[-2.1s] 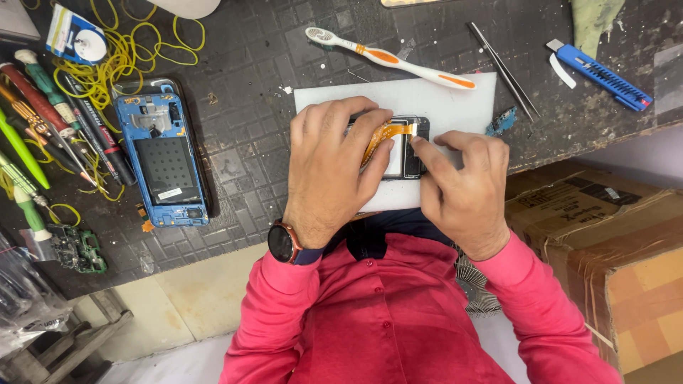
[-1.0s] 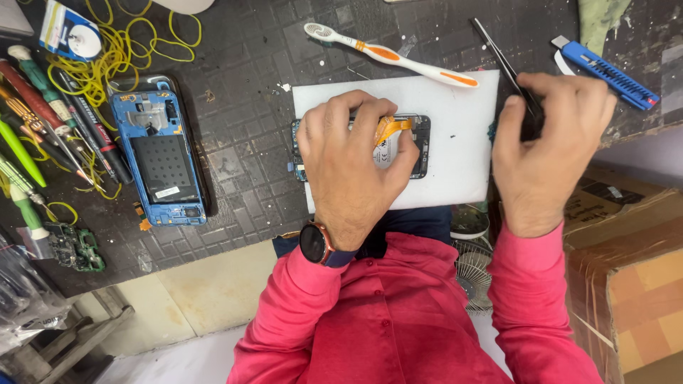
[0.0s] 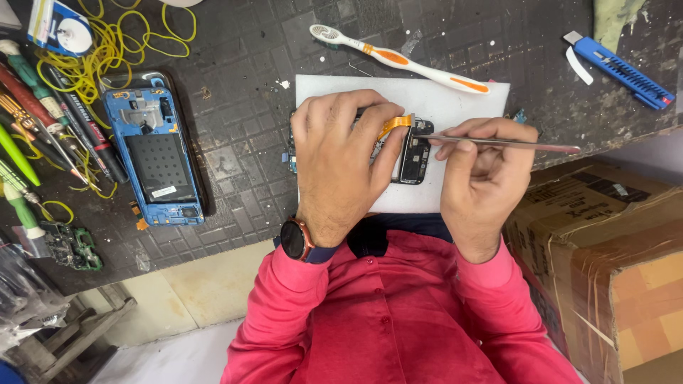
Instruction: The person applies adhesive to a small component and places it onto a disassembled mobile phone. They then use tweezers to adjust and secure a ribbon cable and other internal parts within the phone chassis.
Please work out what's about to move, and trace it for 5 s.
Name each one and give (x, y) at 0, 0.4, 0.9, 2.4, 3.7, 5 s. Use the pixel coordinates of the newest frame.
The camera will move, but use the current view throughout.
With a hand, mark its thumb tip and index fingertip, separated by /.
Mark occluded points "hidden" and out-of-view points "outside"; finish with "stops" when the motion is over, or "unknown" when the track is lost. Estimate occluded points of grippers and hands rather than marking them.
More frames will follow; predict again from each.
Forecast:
metal tweezers: (496, 142) (494, 134) (487, 130) (441, 166) (445, 170) (432, 169)
orange ribbon cable: (388, 126) (384, 130) (385, 131) (382, 136) (379, 136) (379, 146)
left hand: (401, 132)/(395, 110) (399, 134)/(392, 113) (393, 137)/(399, 112) (398, 136)/(398, 121) (398, 139)/(400, 115) (396, 146)/(405, 115)
right hand: (459, 138)/(478, 136) (456, 131)/(471, 128) (451, 127)/(466, 124) (445, 155)/(412, 138) (453, 156)/(421, 140) (435, 161)/(421, 133)

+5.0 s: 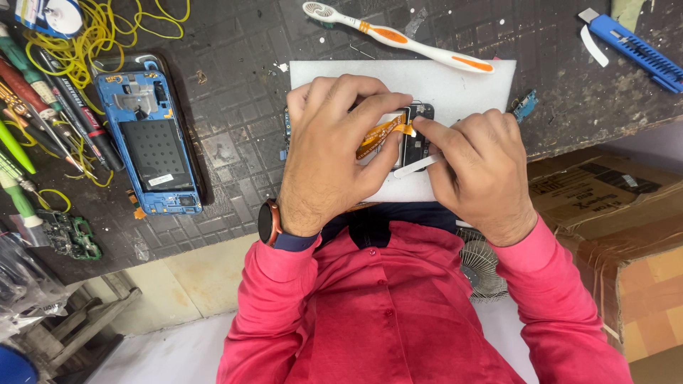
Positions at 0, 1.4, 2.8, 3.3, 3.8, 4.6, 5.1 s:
left hand: (395, 136)/(404, 103) (392, 136)/(390, 119) (387, 145)/(394, 130) (389, 145)/(392, 126) (381, 144)/(388, 125) (388, 138)/(388, 121) (376, 132)/(386, 119)
right hand: (436, 151)/(422, 122) (441, 154)/(411, 126) (437, 163)/(412, 127) (444, 147)/(415, 124) (442, 149)/(409, 128) (455, 146)/(425, 120) (449, 147)/(422, 128)

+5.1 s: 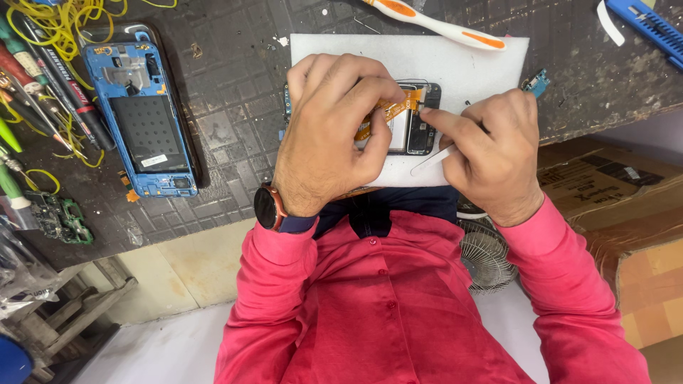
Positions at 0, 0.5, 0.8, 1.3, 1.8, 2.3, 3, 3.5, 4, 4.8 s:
metal tweezers: (448, 151) (434, 148) (445, 146) (546, 152) (497, 132) (497, 125) (493, 127) (493, 125) (438, 146) (426, 137)
orange ribbon cable: (384, 115) (371, 126) (364, 130) (366, 132) (374, 123) (384, 125) (405, 99) (380, 109) (381, 108) (387, 101)
left hand: (381, 115)/(392, 101) (395, 121)/(396, 100) (383, 114)/(391, 100) (382, 120)/(397, 95) (390, 123)/(396, 99) (392, 129)/(405, 100) (384, 132)/(406, 110) (387, 135)/(404, 121) (385, 131)/(400, 122) (382, 130)/(395, 119)
right hand: (455, 134)/(428, 113) (443, 131)/(413, 108) (450, 133)/(429, 105) (509, 140)/(494, 117) (481, 127)/(488, 124) (481, 121)/(487, 119) (474, 122)/(480, 119) (477, 122)/(483, 116) (451, 138)/(425, 120) (460, 114)/(423, 112)

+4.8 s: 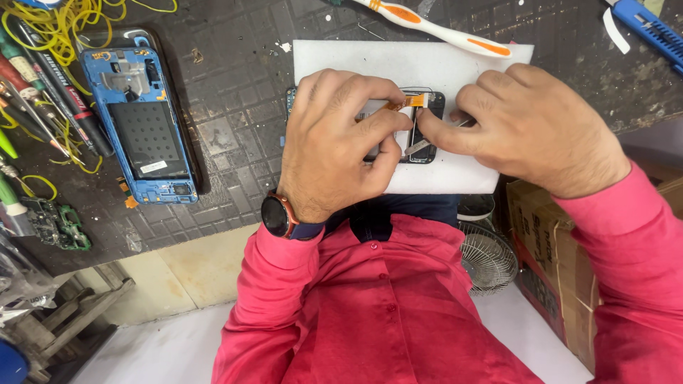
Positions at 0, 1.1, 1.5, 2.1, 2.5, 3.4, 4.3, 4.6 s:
orange ribbon cable: (391, 107) (381, 130) (379, 131) (388, 132) (387, 135) (378, 135) (376, 135) (382, 135)
left hand: (385, 135)/(398, 124) (390, 129)/(392, 109) (395, 130)/(394, 110) (401, 136)/(408, 115) (405, 129)/(404, 117) (405, 123)/(404, 117) stops

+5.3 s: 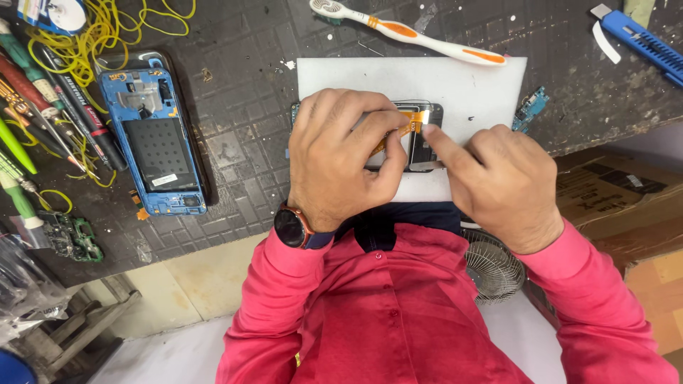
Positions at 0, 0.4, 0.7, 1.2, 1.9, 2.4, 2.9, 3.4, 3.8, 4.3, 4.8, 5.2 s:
metal tweezers: (438, 164) (429, 162) (425, 169) (414, 164) (573, 81) (564, 62) stops
small blue circuit board: (530, 109) (530, 109) (530, 109) (530, 109) (530, 109) (530, 109) (525, 145) (474, 119) (461, 119) (465, 123) (475, 138) (490, 134)
orange ribbon cable: (384, 141) (384, 139) (391, 132) (384, 134) (384, 134) (382, 134) (375, 134) (370, 141) (377, 139) (377, 139) (370, 140) (366, 142)
left hand: (389, 133)/(396, 120) (386, 131)/(393, 118) (365, 122)/(386, 95) (353, 121)/(370, 104) (352, 120)/(363, 108) (365, 133)/(378, 105) (384, 136)/(383, 106) (377, 129)/(380, 105) (339, 131)/(361, 95) (351, 128)/(365, 92) (388, 129)/(388, 110) (380, 125)/(381, 112)
right hand: (454, 152)/(428, 125) (452, 153)/(418, 128) (444, 165)/(417, 126) (433, 161)/(411, 123) (567, 112)/(578, 64) (525, 134)/(522, 103) (522, 147)/(546, 117) (482, 122)/(472, 87) (437, 126)/(447, 91) (432, 106)/(435, 100) (429, 110)/(435, 100) (491, 137)/(470, 93)

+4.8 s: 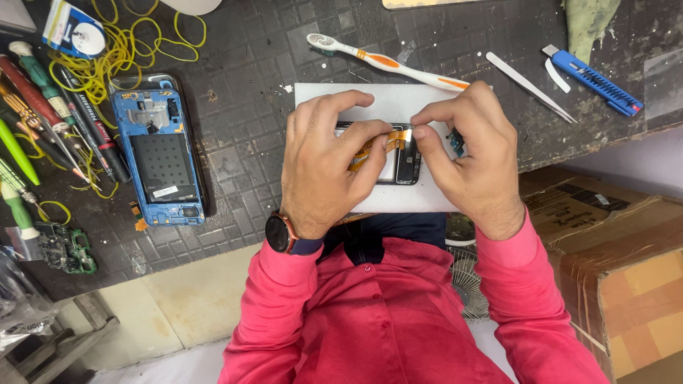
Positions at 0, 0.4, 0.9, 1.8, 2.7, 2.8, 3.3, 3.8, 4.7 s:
small blue circuit board: (456, 141) (467, 137) (426, 146) (413, 142) (413, 144) (413, 145) (415, 145) (415, 143) (419, 140)
orange ribbon cable: (366, 153) (363, 155) (363, 151) (364, 147) (366, 150) (366, 152) (369, 151) (369, 151) (385, 146)
left hand: (382, 144)/(382, 127) (375, 141)/(375, 129) (374, 139)/(374, 127) (377, 136)/(377, 124) (379, 139)/(377, 127) (379, 140)/(377, 128) (382, 140)/(380, 129) (382, 140)/(381, 131) (396, 169)/(415, 157)
right hand: (418, 128)/(422, 119) (472, 150)/(451, 112) (429, 153)/(441, 130) (414, 143)/(429, 122) (418, 160)/(420, 131) (419, 161)/(419, 129) (412, 159)/(423, 129) (410, 160)/(419, 131) (427, 182)/(435, 150)

